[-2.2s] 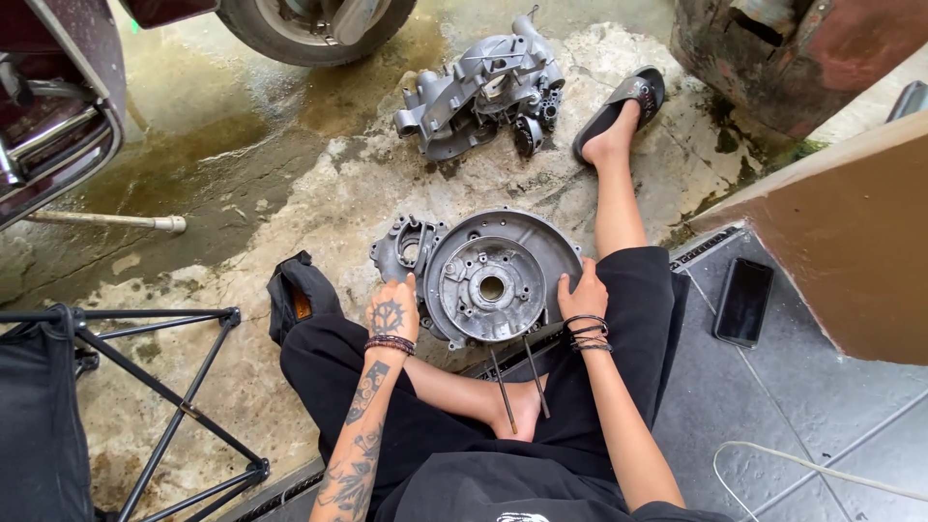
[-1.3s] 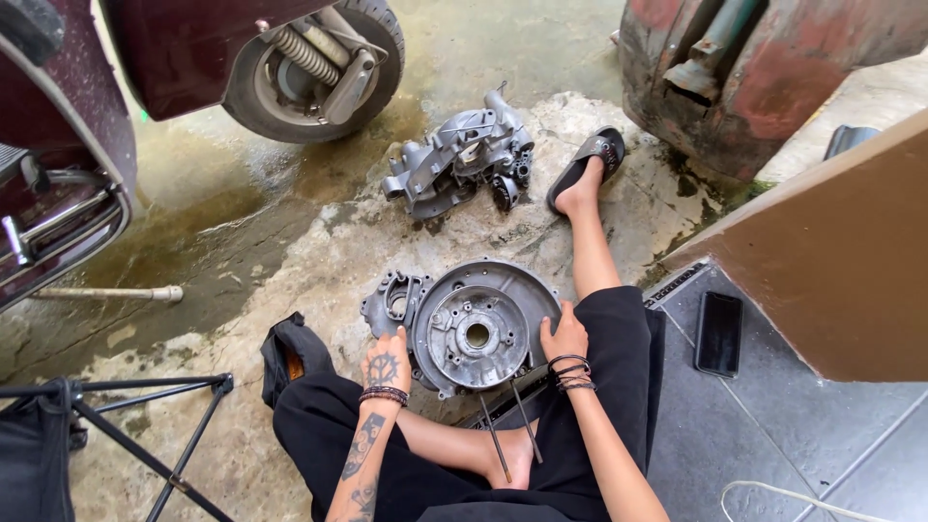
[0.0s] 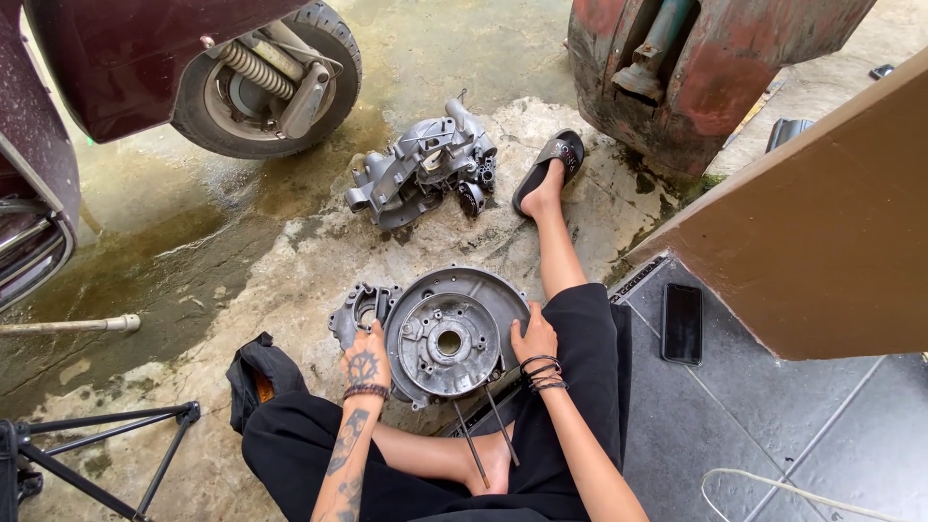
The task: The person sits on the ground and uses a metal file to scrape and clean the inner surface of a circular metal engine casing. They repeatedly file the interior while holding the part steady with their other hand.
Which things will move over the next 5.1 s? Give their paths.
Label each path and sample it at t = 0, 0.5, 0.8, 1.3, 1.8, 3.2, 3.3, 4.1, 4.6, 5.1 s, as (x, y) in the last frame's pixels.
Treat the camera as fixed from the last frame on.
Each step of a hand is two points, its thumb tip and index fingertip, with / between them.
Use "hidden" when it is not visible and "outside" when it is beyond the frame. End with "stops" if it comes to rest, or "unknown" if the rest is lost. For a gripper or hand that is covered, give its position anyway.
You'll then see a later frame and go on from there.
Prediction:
small dark brush-like filing tool: (380, 307) (377, 318) (378, 320) (379, 310) (379, 312) (374, 318) (375, 312) (375, 313) (376, 330) (375, 327)
left hand: (374, 348)/(374, 328) (368, 361)/(362, 357) (368, 362)/(369, 344) (372, 353)/(371, 331) (373, 347)/(375, 324) (363, 353)/(370, 339) (368, 346)/(372, 330) (370, 351)/(374, 327) (367, 378)/(366, 353) (365, 370)/(368, 351)

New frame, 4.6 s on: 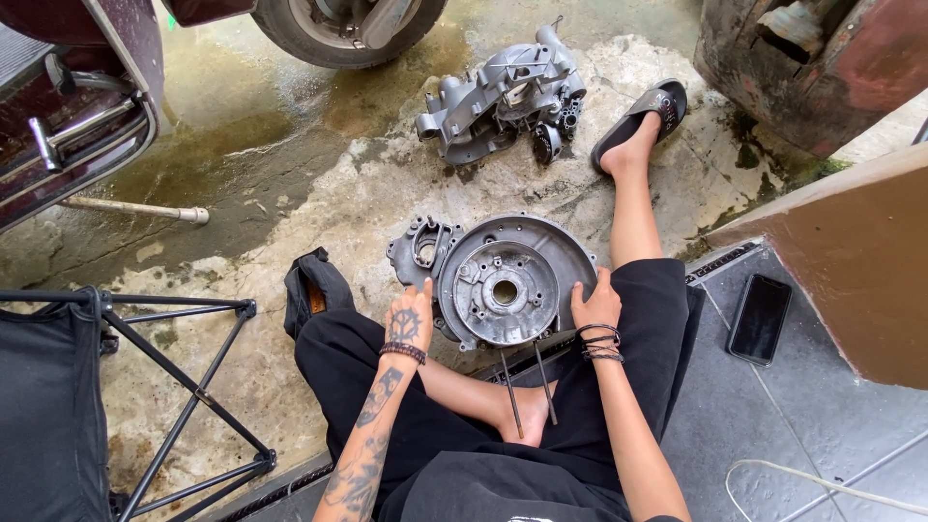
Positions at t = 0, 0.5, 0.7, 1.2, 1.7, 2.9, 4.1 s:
small dark brush-like filing tool: (435, 264) (434, 261) (427, 272) (403, 298) (403, 286) (395, 279) (396, 266)
left hand: (419, 310)/(422, 285) (419, 302)/(424, 284) (410, 297)/(420, 283) (387, 312)/(398, 298) (382, 286)/(395, 284) (396, 295)/(402, 268) (398, 286)/(398, 262)

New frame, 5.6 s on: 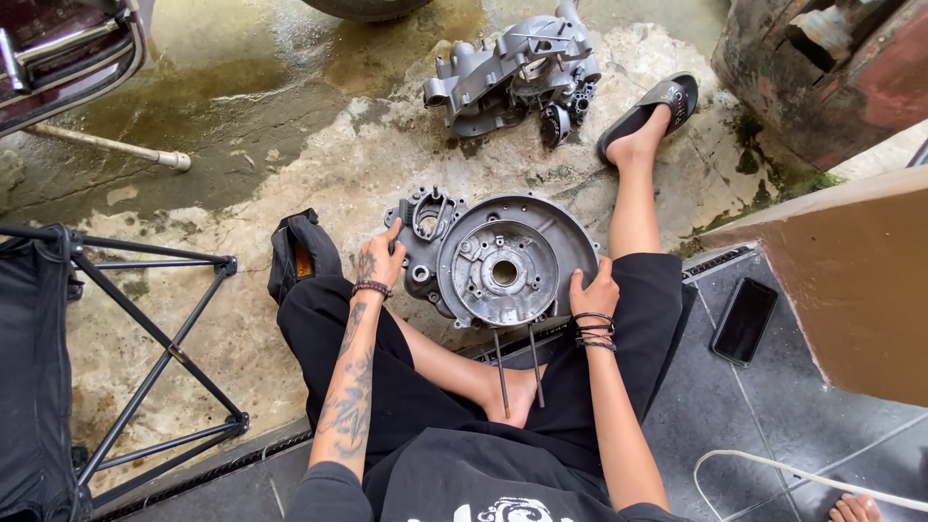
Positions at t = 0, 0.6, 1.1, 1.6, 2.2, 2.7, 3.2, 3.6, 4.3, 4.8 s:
small dark brush-like filing tool: (397, 228) (400, 254) (384, 232) (398, 233) (382, 209) (381, 243) (400, 204) (377, 228) (535, 249) (578, 298)
left hand: (398, 246)/(399, 222) (396, 272)/(404, 250) (384, 249)/(384, 228) (399, 249)/(400, 225) (377, 231)/(382, 205) (367, 253)/(378, 246) (393, 224)/(400, 208) (374, 250)/(379, 231) (531, 275)/(517, 224) (524, 303)/(531, 265)
right hand: (580, 271)/(596, 257) (581, 270)/(598, 256) (579, 271)/(597, 258) (579, 271)/(596, 259) (580, 273)/(596, 260) (579, 272)/(596, 259) (581, 273)/(598, 259) (577, 273)/(598, 259) (554, 270)/(553, 256) (592, 294)/(594, 286)

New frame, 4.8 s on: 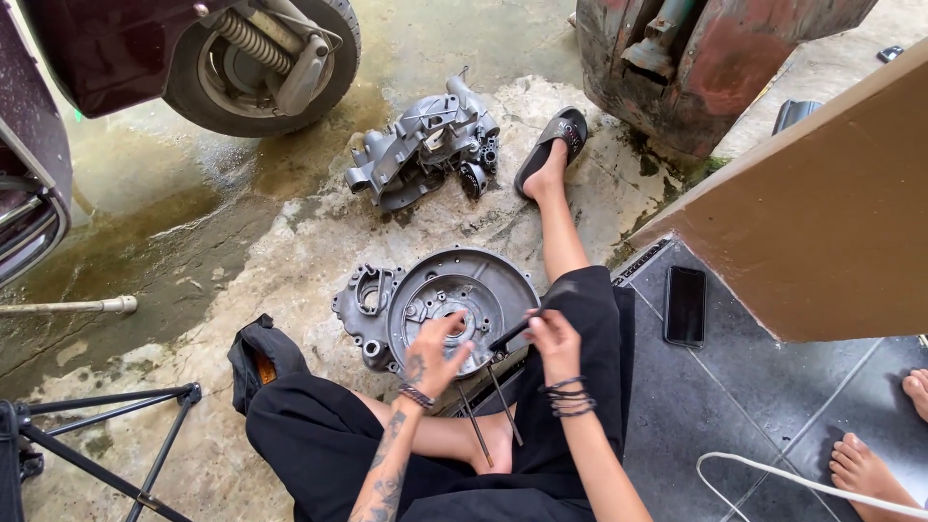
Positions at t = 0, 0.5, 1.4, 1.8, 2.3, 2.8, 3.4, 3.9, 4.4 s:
small dark brush-like filing tool: (522, 326) (577, 304) (533, 333) (528, 320) (523, 310) (524, 322) (530, 330) (525, 329) (509, 302)
left hand: (470, 346)/(465, 310) (394, 346)/(375, 324) (357, 338)/(368, 338) (362, 341)/(363, 333) stops
right hand: (533, 320)/(533, 312) (577, 307)/(577, 300) (545, 359)/(541, 338) (537, 341)/(533, 330) (526, 333)/(523, 317) (530, 343)/(527, 332) (537, 352)/(534, 341) (533, 348)/(530, 337) (517, 324)/(513, 314)

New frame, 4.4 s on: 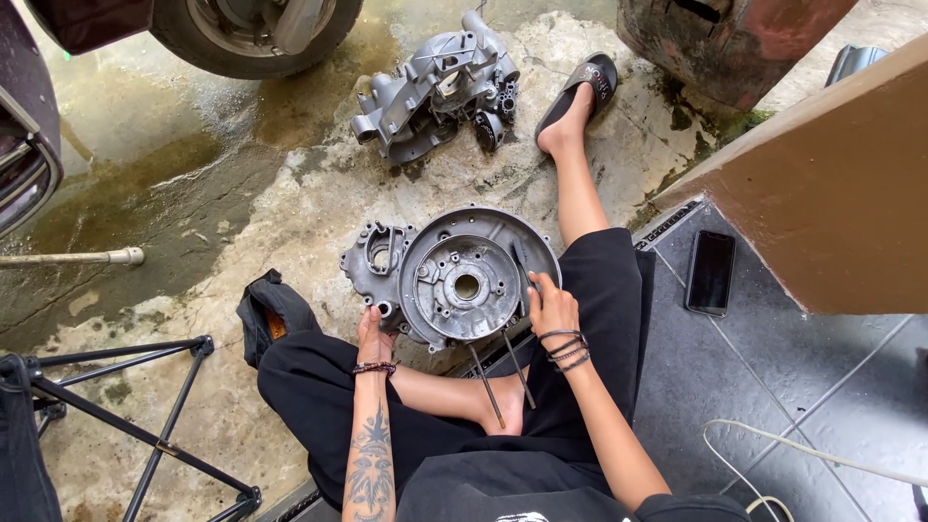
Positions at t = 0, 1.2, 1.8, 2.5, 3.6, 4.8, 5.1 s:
small dark brush-like filing tool: (525, 268) (540, 260) (543, 273) (518, 236) (533, 277) (539, 311) (525, 266)
right hand: (533, 291)/(529, 280) (545, 285)/(551, 276) (555, 293)/(558, 289) (532, 250)/(534, 247) (541, 295)/(540, 289) (557, 325)/(556, 323) (544, 284)/(538, 275)

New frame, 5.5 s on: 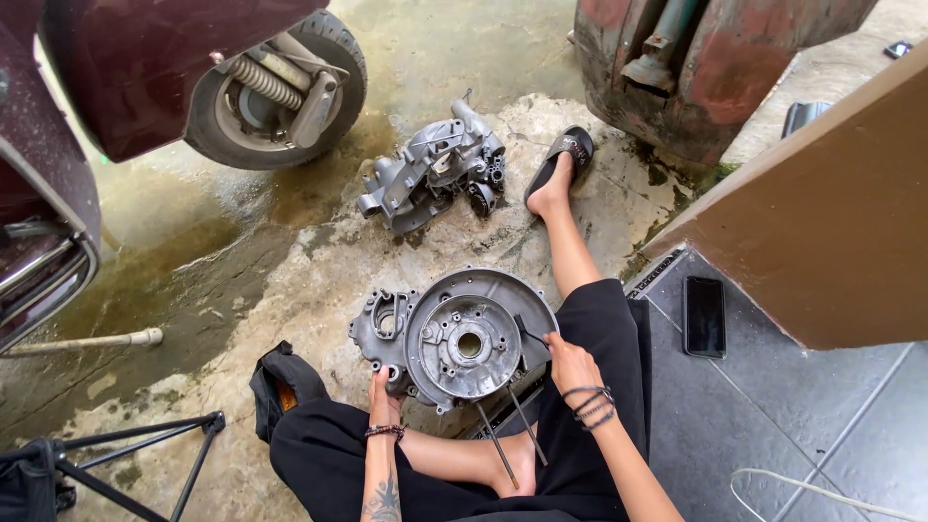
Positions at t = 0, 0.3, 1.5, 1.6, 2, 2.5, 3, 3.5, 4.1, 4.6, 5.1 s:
small dark brush-like filing tool: (531, 334) (531, 331) (444, 285) (440, 291) (439, 299) (435, 303) (512, 303) (508, 306) (505, 337) (513, 345) (502, 348)
right hand: (552, 347)/(547, 342) (549, 340)/(547, 338) (459, 274)/(457, 276) (455, 279)/(452, 279) (445, 296)/(442, 296) (446, 297)/(442, 297) (529, 307)/(524, 306) (523, 318)/(523, 313) (520, 350)/(517, 337) (522, 357)/(521, 348) (508, 361)/(508, 350)

